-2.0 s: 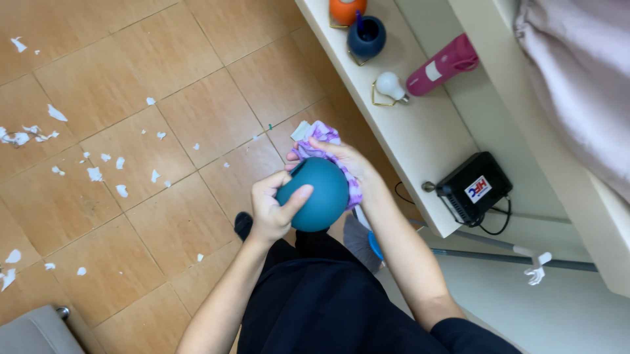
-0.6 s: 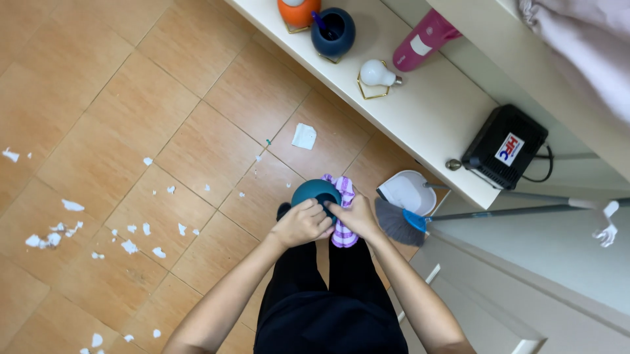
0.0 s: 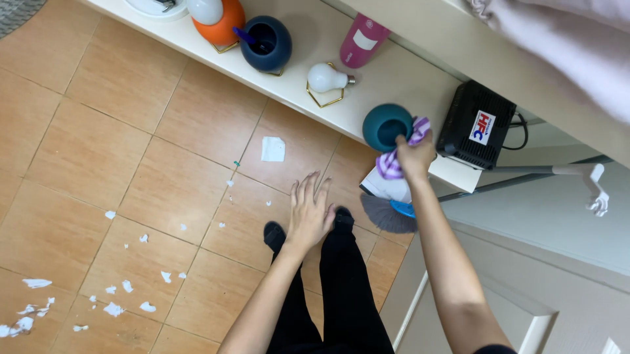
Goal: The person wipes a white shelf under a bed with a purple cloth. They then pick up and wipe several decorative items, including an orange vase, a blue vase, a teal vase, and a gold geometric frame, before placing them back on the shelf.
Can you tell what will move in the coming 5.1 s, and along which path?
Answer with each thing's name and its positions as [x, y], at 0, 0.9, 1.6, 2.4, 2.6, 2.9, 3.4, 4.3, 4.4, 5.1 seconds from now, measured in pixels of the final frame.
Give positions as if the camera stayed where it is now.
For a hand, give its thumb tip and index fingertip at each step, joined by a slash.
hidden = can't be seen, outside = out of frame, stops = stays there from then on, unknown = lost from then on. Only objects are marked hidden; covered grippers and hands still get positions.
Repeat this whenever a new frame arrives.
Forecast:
teal round vase: [387, 127] [412, 88] [396, 101] [406, 98] [418, 93] [421, 84] [424, 77] [397, 100] stops
purple and white striped cloth: [399, 154] [414, 122] [407, 136] [414, 133] [422, 128] [426, 120] [425, 118] [448, 122] [445, 121] [346, 137]
white light bulb: [327, 79] [327, 79] [327, 79] [351, 64] [349, 81] [369, 97] [407, 82] [443, 72] [441, 71] [418, 95]
gold geometric wire frame: [325, 91] [325, 91] [325, 91] [325, 91] [325, 91] [325, 91] [325, 91] [325, 91] [325, 91] [351, 108]
left hand: [333, 206]/[327, 178] [331, 178]/[328, 164] [346, 93]/[349, 71] [351, 75]/[354, 36] [354, 88]/[346, 52] [379, 105]/[366, 68] [420, 93]/[417, 50] [439, 91]/[449, 51] [435, 99]/[438, 46] [313, 139]/[303, 136]
right hand: [399, 137]/[420, 129] [421, 98]/[426, 96] [412, 115]/[410, 114] [419, 112]/[419, 111] [427, 106]/[433, 103] [433, 91]/[433, 94] [436, 86]/[427, 94] [466, 101]/[455, 102] [460, 102]/[450, 103] [363, 135]/[356, 125]

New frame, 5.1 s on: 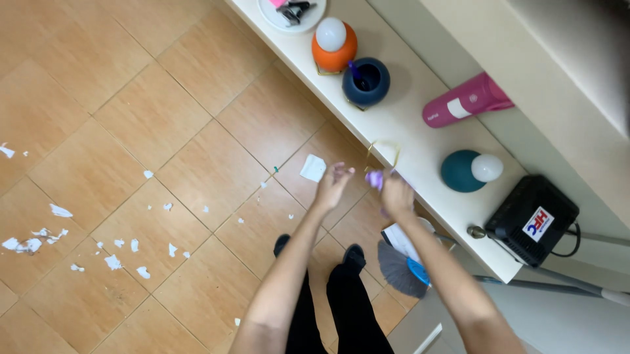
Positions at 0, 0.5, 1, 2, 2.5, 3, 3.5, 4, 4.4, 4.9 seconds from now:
purple and white striped cloth: [377, 180] [331, 239] [261, 217] [251, 212] [234, 193] [270, 272] [332, 296] [327, 290] [386, 217] [412, 231]
gold geometric wire frame: [382, 159] [253, 241] [198, 259] [171, 224] [151, 265] [194, 278] [257, 285] [304, 290] [350, 217] [397, 131]
left hand: [352, 169]/[342, 164] [249, 215]/[246, 211] [225, 233]/[215, 231] [184, 205]/[184, 226] [190, 235]/[185, 255] [202, 235]/[207, 256] [315, 296]/[298, 313] [282, 229]/[293, 239] [332, 200]/[338, 210] [381, 138]/[387, 140]
right hand: [393, 184]/[389, 174] [337, 236]/[342, 218] [258, 192]/[251, 204] [273, 213]/[276, 201] [235, 194]/[244, 177] [290, 268]/[287, 246] [327, 302]/[338, 290] [327, 288]/[347, 271] [387, 221]/[391, 217] [423, 221]/[422, 222]

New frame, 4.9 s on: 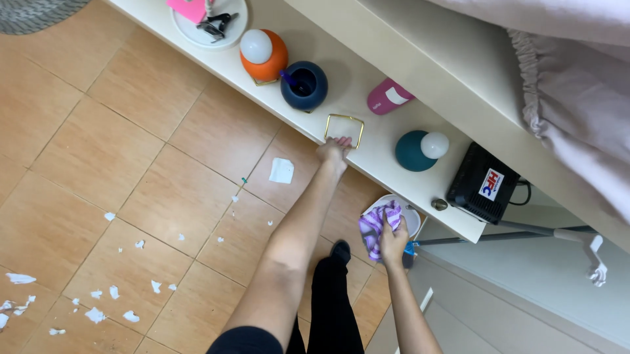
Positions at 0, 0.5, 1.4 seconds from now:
purple and white striped cloth: [378, 226] [394, 222] [409, 226]
gold geometric wire frame: [344, 131] [355, 120] [354, 125]
left hand: [331, 137]/[338, 138] [358, 135]/[362, 136] [337, 129]/[336, 119]
right hand: [386, 214]/[386, 215] [403, 209]/[403, 206] [424, 207]/[418, 210]

